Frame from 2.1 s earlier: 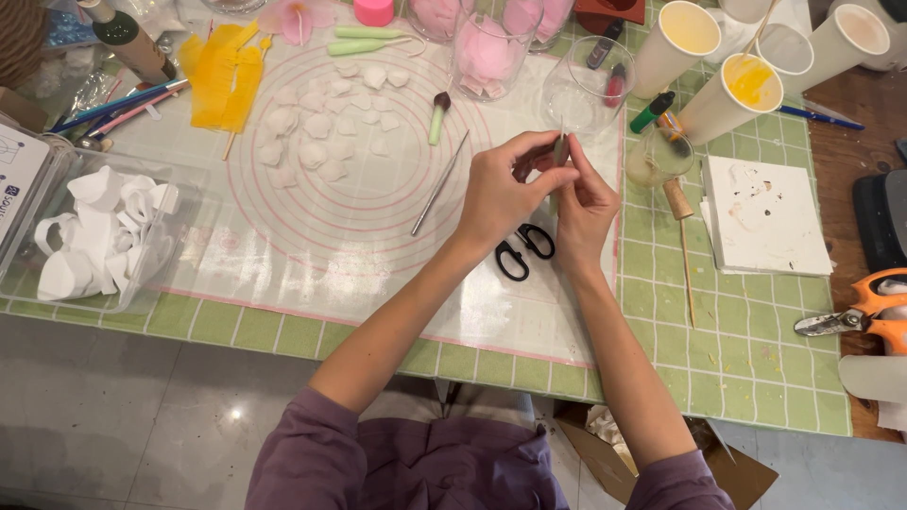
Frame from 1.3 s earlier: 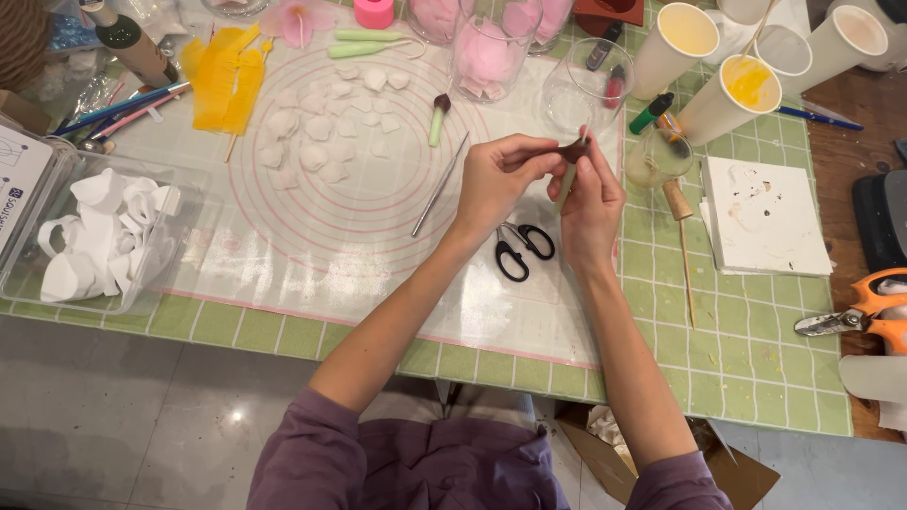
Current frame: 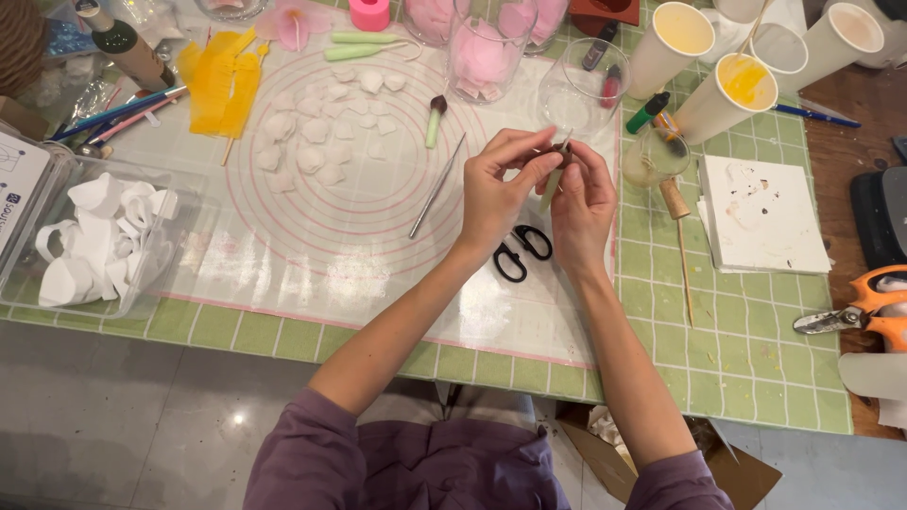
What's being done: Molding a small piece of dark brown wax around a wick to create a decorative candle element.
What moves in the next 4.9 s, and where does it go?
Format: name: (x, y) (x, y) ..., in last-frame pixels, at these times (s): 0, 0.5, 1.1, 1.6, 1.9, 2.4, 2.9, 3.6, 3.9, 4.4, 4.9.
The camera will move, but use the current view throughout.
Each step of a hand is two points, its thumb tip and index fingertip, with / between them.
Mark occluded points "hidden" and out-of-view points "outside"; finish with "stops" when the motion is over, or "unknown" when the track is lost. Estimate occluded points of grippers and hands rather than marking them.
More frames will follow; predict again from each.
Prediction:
green candle stem with dark brown wax tip: (557, 170) (563, 170) (553, 175) (556, 181) (556, 179) (550, 182) (546, 185) (560, 175) (560, 175) (560, 165) (555, 179)
left hand: (554, 158)/(554, 129) (556, 164)/(564, 149) (550, 158)/(553, 153) (551, 159)/(559, 143) (554, 162)/(559, 154) (551, 160)/(554, 156) (543, 166)/(551, 151) (555, 171)/(553, 141) (546, 158)/(551, 150) (551, 165)/(550, 146) (552, 165)/(558, 139)
right hand: (575, 170)/(570, 144) (578, 166)/(568, 149) (568, 163)/(565, 150) (579, 164)/(566, 143) (578, 164)/(564, 158) (578, 168)/(556, 152) (561, 167)/(539, 164) (585, 157)/(571, 137) (577, 163)/(569, 142) (566, 165)/(568, 145) (570, 169)/(552, 151)

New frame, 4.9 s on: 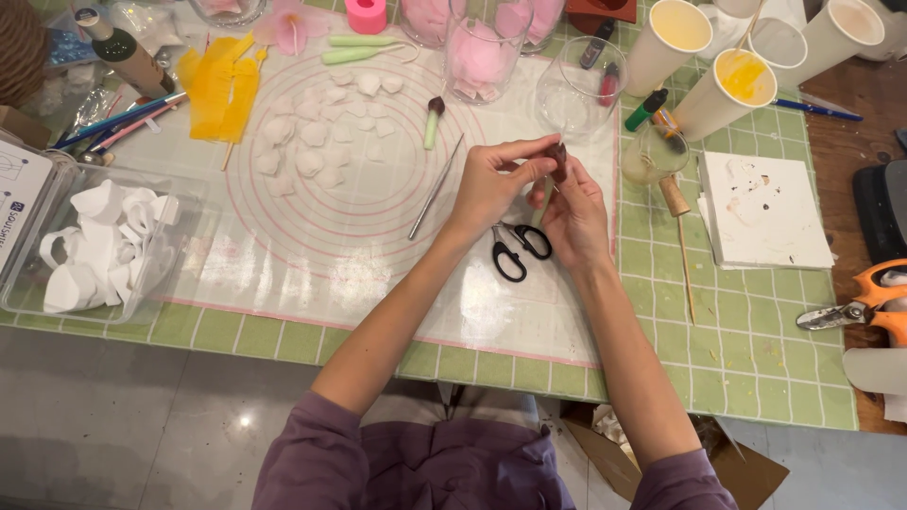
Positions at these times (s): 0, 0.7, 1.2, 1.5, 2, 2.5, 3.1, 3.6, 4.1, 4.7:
left hand: (549, 163)/(554, 137) (550, 160)/(555, 145) (550, 159)/(554, 155) (548, 163)/(559, 143) (556, 163)/(563, 153) (553, 166)/(568, 146) (557, 175)/(563, 164) (556, 177)/(564, 154) (560, 176)/(566, 152) (549, 174)/(559, 160)
right hand: (567, 167)/(549, 149) (565, 166)/(549, 153) (557, 169)/(546, 160) (567, 168)/(554, 154) (564, 172)/(560, 158) (579, 171)/(566, 166) (573, 168)/(550, 157) (572, 164)/(551, 165) (572, 164)/(547, 167) (572, 160)/(537, 175)

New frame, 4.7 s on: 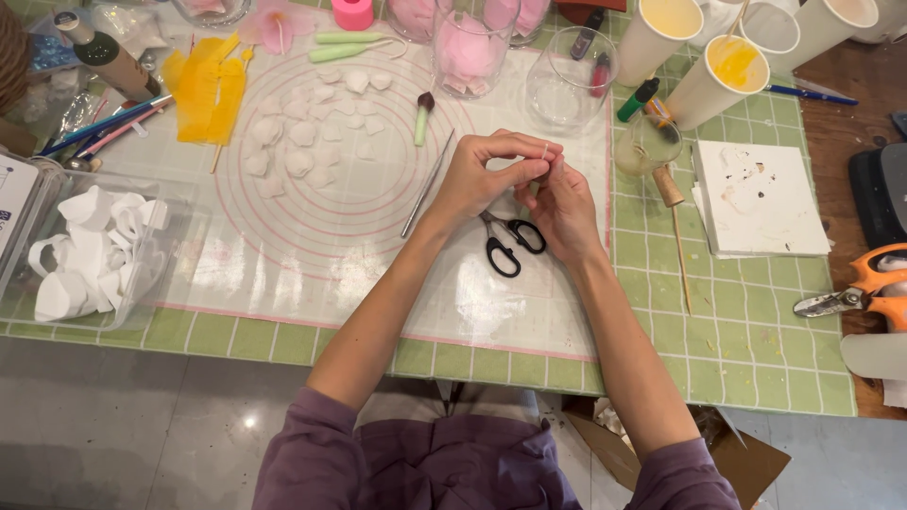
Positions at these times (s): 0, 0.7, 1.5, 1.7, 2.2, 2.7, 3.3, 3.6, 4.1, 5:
green candle stem with dark brown wax tip: (544, 176) (543, 173) (541, 170) (542, 178) (539, 169) (539, 170) (525, 182) (528, 177) (531, 179) (536, 182)
left hand: (541, 169)/(551, 155) (539, 162)/(552, 146) (547, 167)/(551, 138) (548, 162)/(552, 145) (550, 167)/(552, 136) (543, 157)/(547, 129) (528, 141)/(538, 132) (528, 142)/(541, 144) (533, 144)/(544, 143) (530, 154)/(541, 144)
right hand: (565, 155)/(530, 171) (567, 157)/(541, 154) (559, 169)/(537, 151) (565, 163)/(539, 157) (557, 173)/(550, 141) (551, 172)/(544, 150) (533, 173)/(516, 151) (533, 170)/(514, 156) (545, 168)/(518, 156) (548, 166)/(527, 162)

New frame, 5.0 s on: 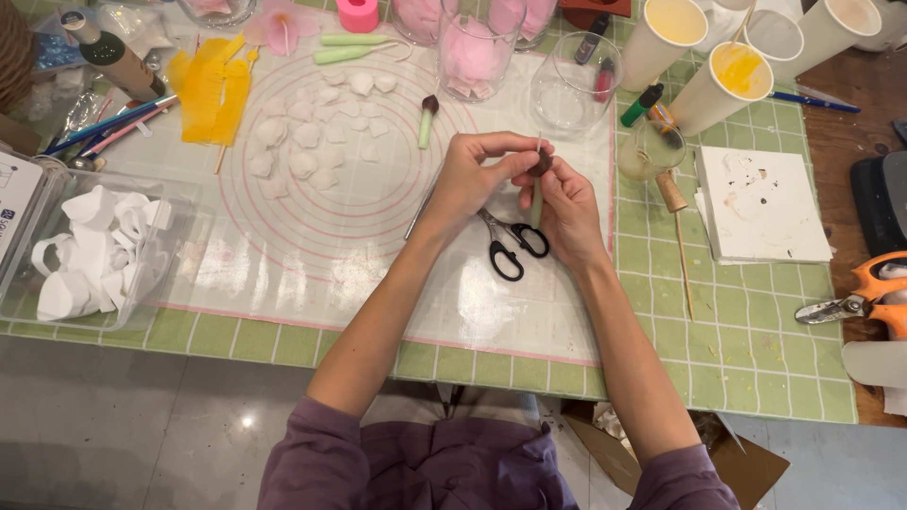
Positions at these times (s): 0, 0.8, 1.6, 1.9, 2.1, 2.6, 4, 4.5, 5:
left hand: (532, 158)/(543, 149) (539, 160)/(554, 152) (531, 158)/(546, 149) (538, 157)/(545, 148) (536, 154)/(547, 141) (546, 166)/(554, 142) (549, 170)/(550, 153) (544, 164)/(560, 157) (543, 164)/(555, 160)
right hand: (551, 170)/(529, 165) (563, 164)/(527, 173) (551, 168)/(517, 194) (538, 171)/(518, 185) (552, 166)/(524, 180) (561, 164)/(515, 160) (566, 157)/(532, 160) (566, 161)/(532, 182) (569, 166)/(535, 184)

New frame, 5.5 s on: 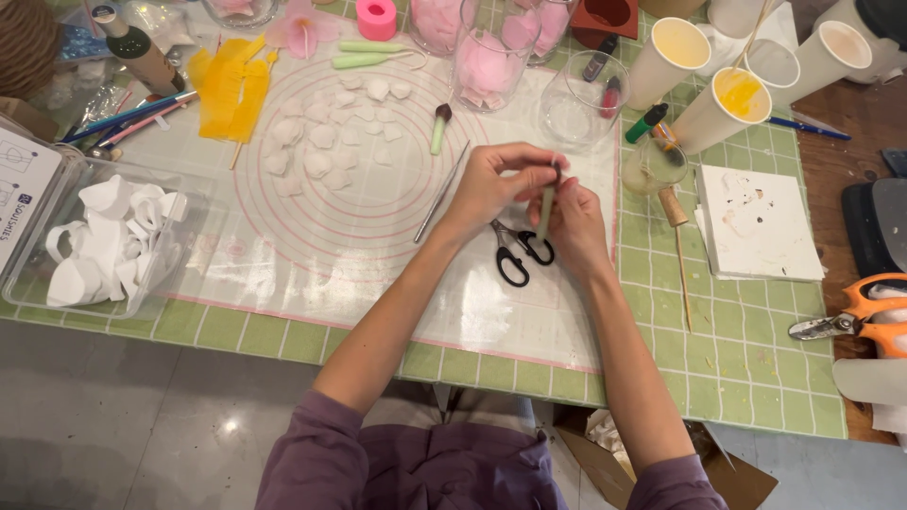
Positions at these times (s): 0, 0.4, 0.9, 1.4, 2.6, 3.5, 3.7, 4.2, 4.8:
green candle stem with dark brown wax tip: (548, 200) (549, 189) (542, 193) (539, 190) (527, 226) (532, 240) (535, 235) (539, 228) (549, 190)
left hand: (549, 176)/(559, 164) (546, 174)/(559, 158) (545, 172)/(564, 167) (536, 172)/(556, 167) (537, 195)/(545, 191) (538, 202)/(542, 209) (533, 202)/(553, 206) (541, 202)/(548, 202) (547, 177)/(557, 167)
right hand: (573, 176)/(536, 189) (559, 179)/(535, 181) (555, 180)/(529, 180) (544, 186)/(524, 183) (525, 216)/(513, 217) (526, 231)/(518, 232) (533, 229)/(519, 232) (550, 208)/(524, 215) (551, 187)/(531, 196)

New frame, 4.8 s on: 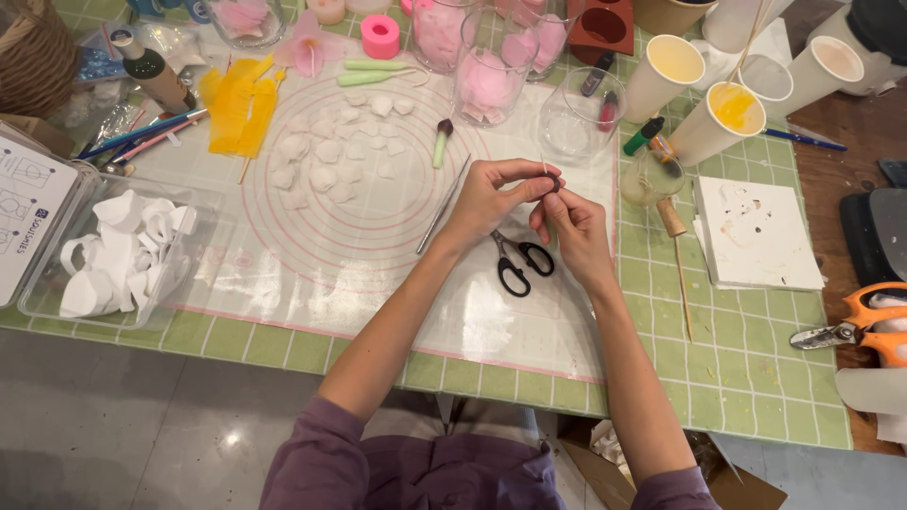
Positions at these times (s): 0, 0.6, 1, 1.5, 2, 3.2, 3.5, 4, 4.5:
left hand: (546, 185)/(555, 175) (548, 190)/(555, 176) (550, 187)/(558, 176) (550, 187)/(560, 176) (545, 183)/(554, 169) (547, 182)/(569, 152) (541, 175)/(554, 156) (546, 180)/(557, 159) (544, 175)/(562, 154)

